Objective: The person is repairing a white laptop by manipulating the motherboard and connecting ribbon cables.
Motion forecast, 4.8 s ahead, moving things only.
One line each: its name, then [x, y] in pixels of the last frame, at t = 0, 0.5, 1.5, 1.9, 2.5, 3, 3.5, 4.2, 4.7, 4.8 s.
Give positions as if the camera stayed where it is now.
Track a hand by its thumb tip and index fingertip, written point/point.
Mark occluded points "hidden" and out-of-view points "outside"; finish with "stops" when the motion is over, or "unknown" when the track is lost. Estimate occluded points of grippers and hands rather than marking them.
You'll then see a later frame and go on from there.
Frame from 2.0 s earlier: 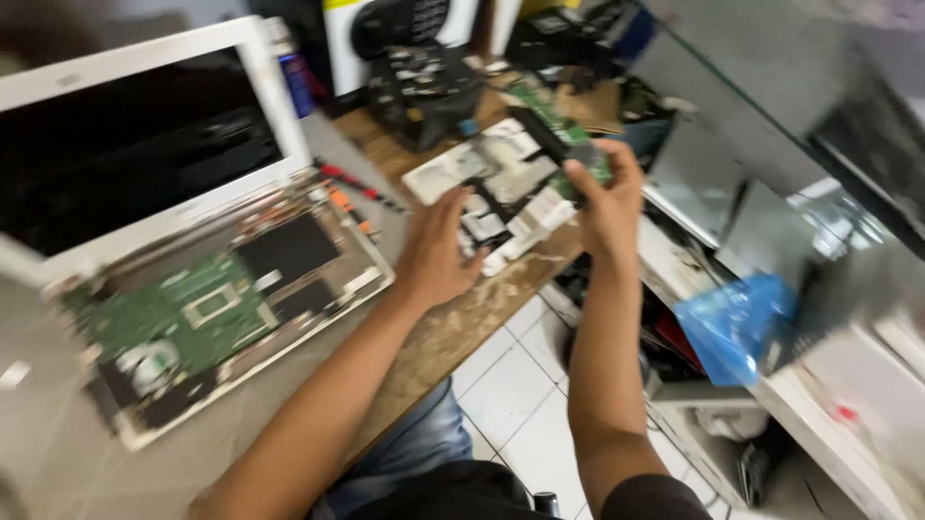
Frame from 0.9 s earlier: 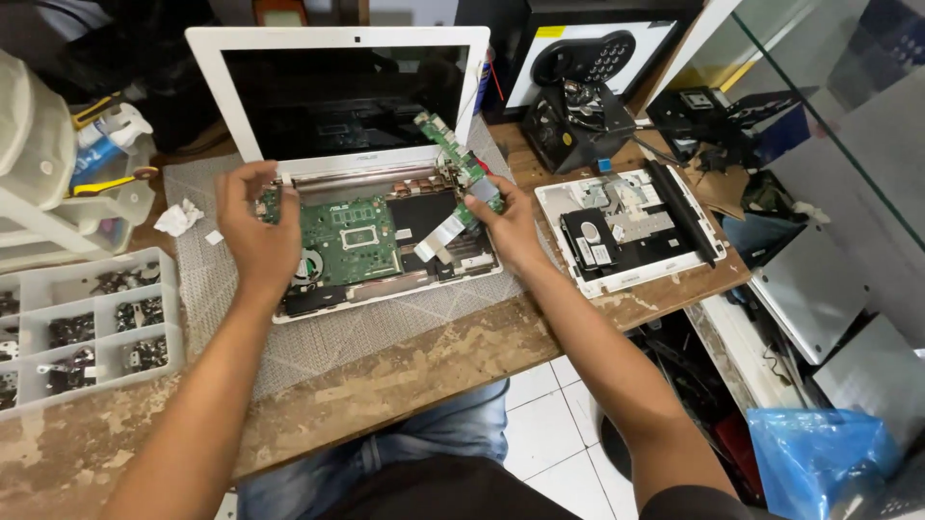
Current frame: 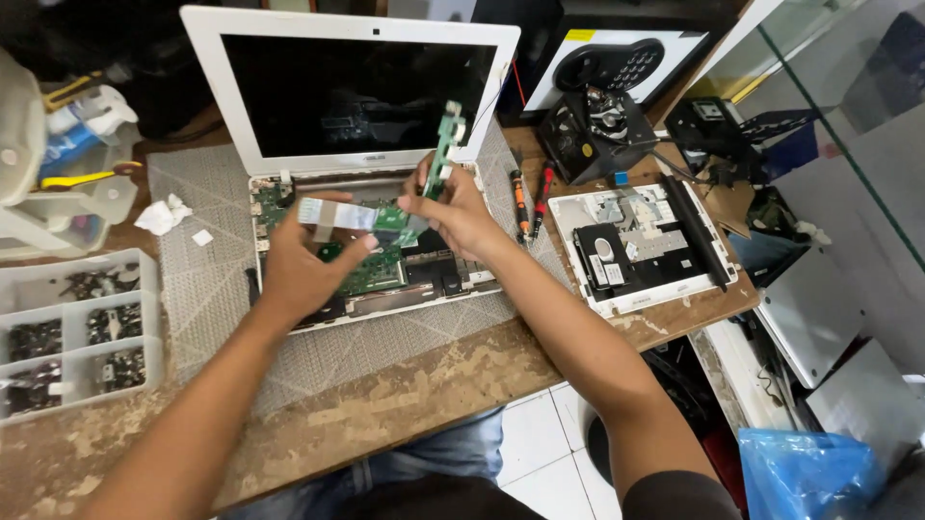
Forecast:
green daughterboard with ribbon cable: [428, 195] [415, 229] [402, 212] [416, 215] [481, 234] stops
left hand: [369, 246]/[348, 199] [357, 214]/[356, 206] [386, 230]/[378, 249] [390, 259]/[361, 237] [412, 292]/[417, 249] [419, 291]/[429, 254] [466, 281]/[464, 250] [464, 280]/[462, 253] [465, 287]/[466, 242] [464, 299]/[463, 242]
right hand: [400, 201]/[414, 183] [411, 193]/[409, 189] [435, 186]/[426, 179] [437, 182]/[434, 168] [483, 213]/[482, 193] [485, 218]/[489, 196] [483, 216]/[473, 190] [481, 215]/[478, 189] [476, 187]/[468, 168] [472, 188]/[467, 171]

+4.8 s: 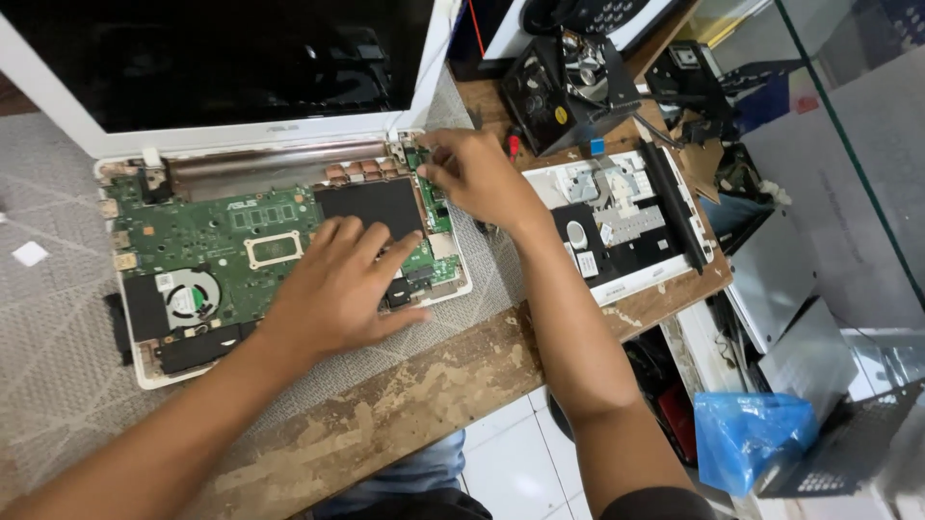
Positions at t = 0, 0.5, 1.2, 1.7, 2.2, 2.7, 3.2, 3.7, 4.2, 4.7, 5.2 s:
green daughterboard with ribbon cable: [439, 230] [402, 235] [409, 232] [410, 231] [411, 230] [412, 231] [412, 232] stops
orange and black screwdriver: hidden hidden hidden hidden hidden hidden hidden [478, 196] [453, 194] [440, 178] [408, 159]
left hand: [416, 315]/[413, 244] [380, 326]/[365, 259] [386, 318]/[367, 261] [389, 320]/[380, 266] [391, 320]/[390, 264] [392, 315]/[410, 246] [393, 318]/[401, 259] [385, 319]/[400, 252] [390, 316]/[414, 233] [392, 318]/[416, 221] [401, 321]/[422, 228]
right hand: [422, 173]/[416, 149] [382, 190]/[370, 160] [403, 186]/[393, 156] [396, 182]/[388, 158] [396, 180]/[389, 153] [400, 181]/[387, 153] [400, 185]/[387, 154] [460, 177]/[478, 164] [449, 170]/[447, 159] [427, 153]/[423, 139] [417, 134]/[420, 71]

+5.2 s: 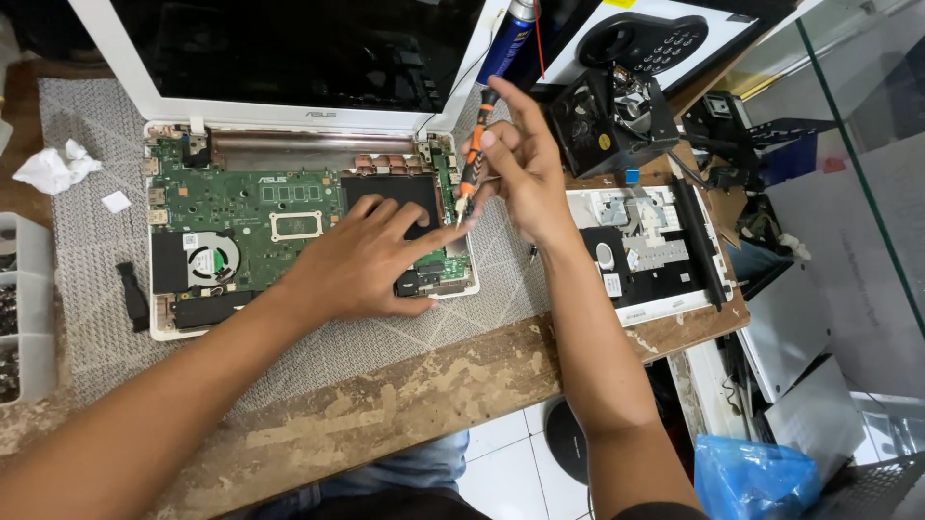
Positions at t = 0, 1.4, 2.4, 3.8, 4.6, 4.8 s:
orange and black screwdriver: [474, 156] [456, 166] [451, 161] [468, 145] stops
left hand: [436, 309]/[468, 224] [420, 219]/[426, 214] [409, 202]/[418, 200] [413, 212]/[411, 187] [408, 200]/[409, 177] [406, 197]/[405, 177]
right hand: [482, 136]/[491, 81] [436, 168]/[468, 101] [429, 176]/[467, 99] [446, 156]/[507, 88] [454, 158]/[514, 83] [456, 159]/[511, 84]

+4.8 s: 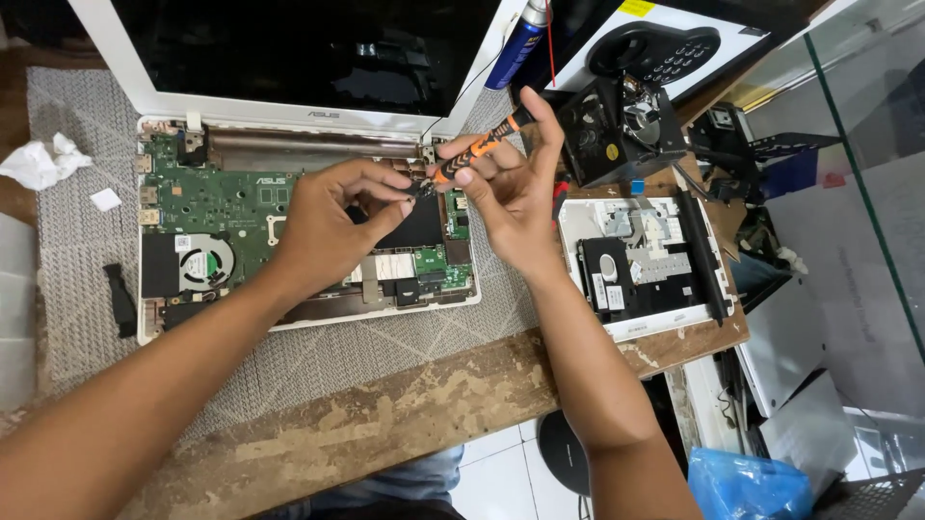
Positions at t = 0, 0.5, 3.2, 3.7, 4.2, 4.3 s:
orange and black screwdriver: [474, 150] [476, 151] [508, 215] stops
right hand: [463, 170]/[523, 95] [458, 172]/[542, 92] [563, 171]/[562, 120] unknown

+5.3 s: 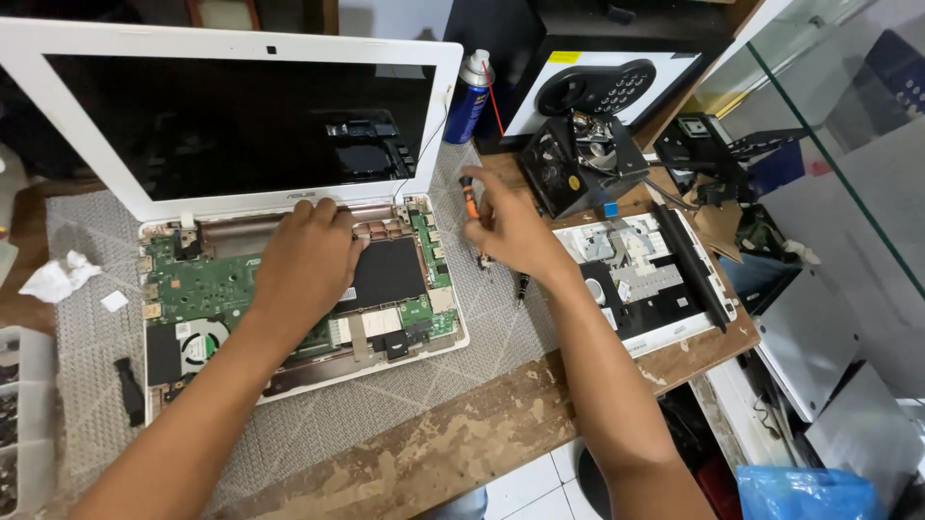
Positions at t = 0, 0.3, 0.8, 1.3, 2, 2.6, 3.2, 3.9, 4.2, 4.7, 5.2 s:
orange and black screwdriver: [473, 217] [476, 199] [462, 188] [453, 189] [441, 190] stops
opened white laptop: [301, 220] [297, 230] [301, 253] stops
left hand: [357, 243]/[342, 229] [354, 257]/[340, 242] [382, 274]/[382, 246] [398, 286]/[414, 252] [400, 290]/[413, 252] [395, 288]/[415, 250] [393, 287]/[414, 252] [392, 285]/[415, 244] stops
right hand: [472, 226]/[461, 176] [477, 197]/[484, 134] [460, 197]/[488, 149] [453, 198]/[478, 152] [443, 206]/[457, 163] [444, 214]/[464, 178] [431, 216]/[457, 179] [429, 216]/[461, 175] [439, 221]/[473, 184] [435, 221]/[468, 184] [432, 214]/[457, 173]

